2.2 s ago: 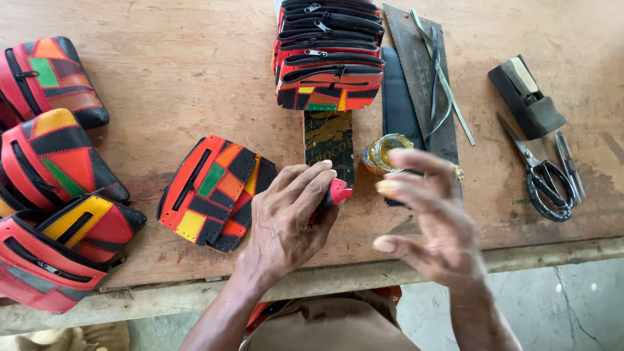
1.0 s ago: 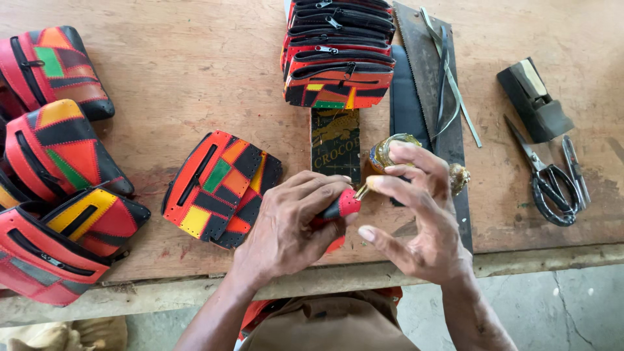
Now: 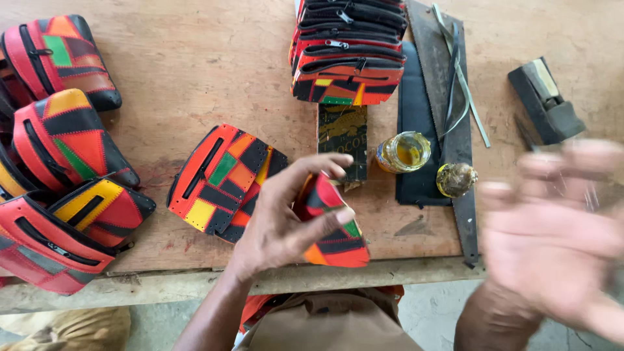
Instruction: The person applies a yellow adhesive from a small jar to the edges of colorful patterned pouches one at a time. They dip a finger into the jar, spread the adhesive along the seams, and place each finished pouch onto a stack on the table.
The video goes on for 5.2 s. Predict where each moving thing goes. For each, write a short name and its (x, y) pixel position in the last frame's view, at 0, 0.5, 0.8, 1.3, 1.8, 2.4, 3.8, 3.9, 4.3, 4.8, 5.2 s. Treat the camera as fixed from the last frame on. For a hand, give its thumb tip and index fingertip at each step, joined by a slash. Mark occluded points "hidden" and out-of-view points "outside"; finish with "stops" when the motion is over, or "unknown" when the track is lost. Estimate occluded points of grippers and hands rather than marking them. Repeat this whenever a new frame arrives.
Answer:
patchwork zip pouch with orange top band: (331, 224) (314, 189) (317, 180) (337, 169) (365, 92) (350, 98) stops
patchwork zip pouch with red-orange top band: (216, 179) (216, 179) (216, 179) (216, 179) (216, 179) (216, 179) (317, 209) (327, 213) (345, 194) (336, 189) (338, 189)
left hand: (347, 218)/(338, 174) (293, 154)/(289, 139) (307, 157)/(281, 124) (320, 180)/(343, 154) (370, 83)/(382, 68) (359, 79)/(370, 57) (315, 166)/(314, 157) (323, 173)/(322, 163) (362, 214)/(347, 144) (335, 193)/(338, 167) (336, 197)/(340, 165)
right hand: (600, 327)/(597, 173) (367, 234)/(419, 145) (347, 220)/(391, 153) (406, 191)/(419, 141) (480, 186)/(518, 152) (461, 188)/(497, 143) (486, 225)/(583, 166) (419, 220)/(482, 149) (366, 205)/(401, 149) (360, 231)/(376, 179) (354, 226)/(364, 183)

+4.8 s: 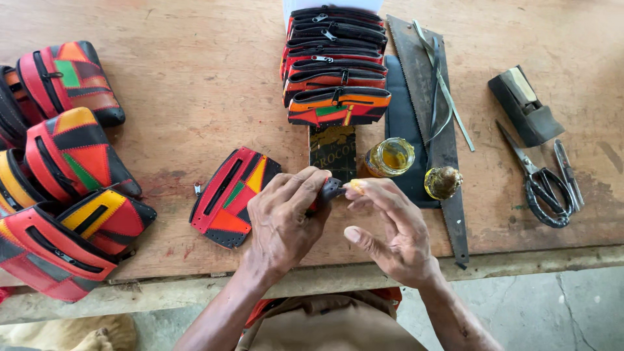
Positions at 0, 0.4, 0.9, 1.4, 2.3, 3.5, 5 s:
patchwork zip pouch with red-orange top band: (324, 193) (327, 193) (329, 197) (310, 244) (304, 252) (333, 224) (334, 199)
left hand: (324, 198)/(326, 173) (327, 202)/(327, 171) (332, 202)/(332, 176) (334, 240)/(341, 218) (323, 257)/(332, 229) (318, 251)/(349, 196) (350, 208)/(337, 178)
right hand: (349, 234)/(360, 183) (343, 229)/(350, 187) (352, 218)/(354, 188) (360, 212)/(350, 198) (367, 215)/(348, 212) (358, 219)/(397, 157) (409, 200)/(416, 170)

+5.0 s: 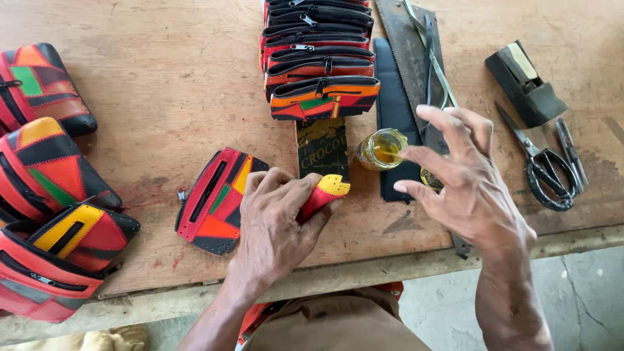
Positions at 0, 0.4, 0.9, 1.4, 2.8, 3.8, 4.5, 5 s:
patchwork zip pouch with red-orange top band: (320, 197) (324, 198) (327, 199) (327, 199) (316, 226) (332, 202) (314, 209) (294, 198)
left hand: (337, 206)/(321, 176) (342, 208)/(324, 175) (336, 214)/(325, 178) (335, 215)/(324, 179) (336, 245)/(335, 208) (346, 210)/(335, 164) (328, 197)/(304, 152) (275, 164)/(271, 147)
right hand: (399, 193)/(405, 161) (371, 244)/(379, 184) (353, 239)/(359, 189) (355, 230)/(360, 191) (419, 274)/(384, 206) (373, 191)/(446, 113) (395, 176)/(428, 116) (376, 217)/(419, 153)

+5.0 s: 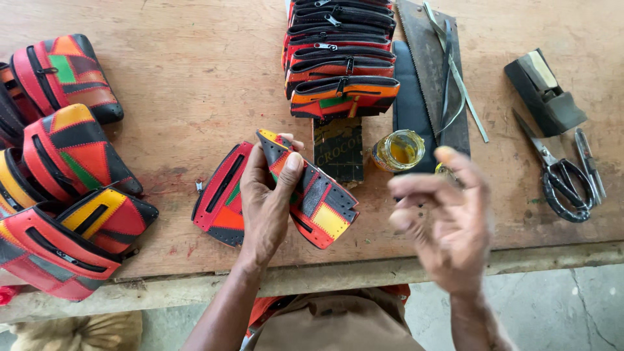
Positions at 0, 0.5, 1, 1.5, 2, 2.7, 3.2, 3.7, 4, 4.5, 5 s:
patchwork zip pouch with red-orange top band: (312, 192) (342, 193) (332, 189) (338, 188) (342, 194) (337, 197) (339, 199) (338, 225) (336, 228) (335, 227) (353, 203)
left hand: (296, 158)/(291, 141) (361, 222)/(341, 159) (355, 209)/(337, 159) (353, 201)/(342, 166) (363, 205)/(349, 172) (356, 213)/(343, 179) (351, 218)/(340, 180) (358, 239)/(353, 204) (353, 241)/(353, 207) (320, 187)/(343, 158) (375, 222)/(350, 154)
right hand: (393, 215)/(439, 154) (371, 218)/(415, 158) (400, 186)/(404, 150) (418, 198)/(421, 161) (372, 254)/(378, 196) (364, 226)/(372, 189) (364, 230)/(370, 191) (374, 243)/(374, 190) (385, 235)/(394, 197) (368, 219)/(411, 154) (370, 219)/(409, 146)

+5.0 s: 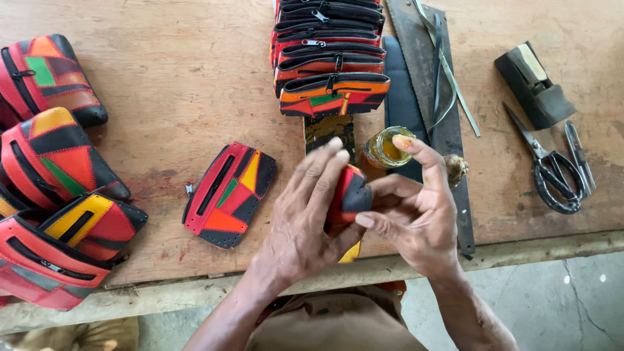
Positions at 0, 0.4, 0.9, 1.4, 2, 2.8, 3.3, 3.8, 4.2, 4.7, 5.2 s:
patchwork zip pouch with red-orange top band: (346, 203) (332, 197) (330, 196) (328, 199) (329, 201) (319, 239) (327, 223) (324, 225) (320, 240) (316, 238) (323, 230)
left hand: (368, 222)/(342, 153) (355, 210)/(336, 161) (335, 199)/(336, 167) (337, 205)/(337, 172) (335, 209)/(337, 174) (341, 258)/(353, 216) (342, 237)/(348, 199) (339, 245)/(348, 200) (342, 259)/(352, 212) (341, 258)/(348, 211) (345, 250)/(347, 203)
right hand: (363, 219)/(401, 144) (412, 182)/(407, 156) (397, 192)/(413, 163) (363, 248)/(354, 195) (365, 229)/(362, 196) (390, 204)/(365, 203) (378, 233)/(365, 221) (372, 243)/(362, 220) (366, 228)/(353, 223) (372, 234)/(355, 223) (420, 245)/(580, 187)

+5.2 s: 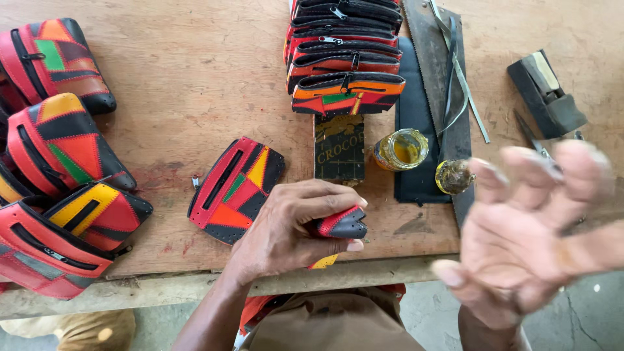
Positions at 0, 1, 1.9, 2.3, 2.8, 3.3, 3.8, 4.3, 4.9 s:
patchwork zip pouch with red-orange top band: (333, 229) (336, 195) (318, 158) (356, 124) (367, 105) (356, 104) stops
patchwork zip pouch with pink-red top band: (236, 189) (236, 189) (236, 189) (236, 189) (236, 189) (236, 189) (285, 217) (380, 212) (337, 213)
small glass jar of yellow adhesive: (401, 150) (401, 150) (401, 150) (405, 167) (410, 177) (407, 173) stops
left hand: (354, 250)/(359, 203) (303, 189)/(322, 173) (305, 145)/(300, 122) (322, 128)/(359, 96) (356, 113)/(388, 79) (322, 92)/(337, 58) (260, 174)/(250, 156) (290, 180)/(309, 158) (327, 205)/(304, 157)
right hand: (433, 249)/(606, 197) (393, 181)/(395, 132) (387, 179)/(483, 111) (391, 182)/(457, 135) (397, 194)/(460, 145) (391, 194)/(451, 141) (410, 219)/(417, 181) (415, 221)/(422, 185) (359, 228)/(419, 160)

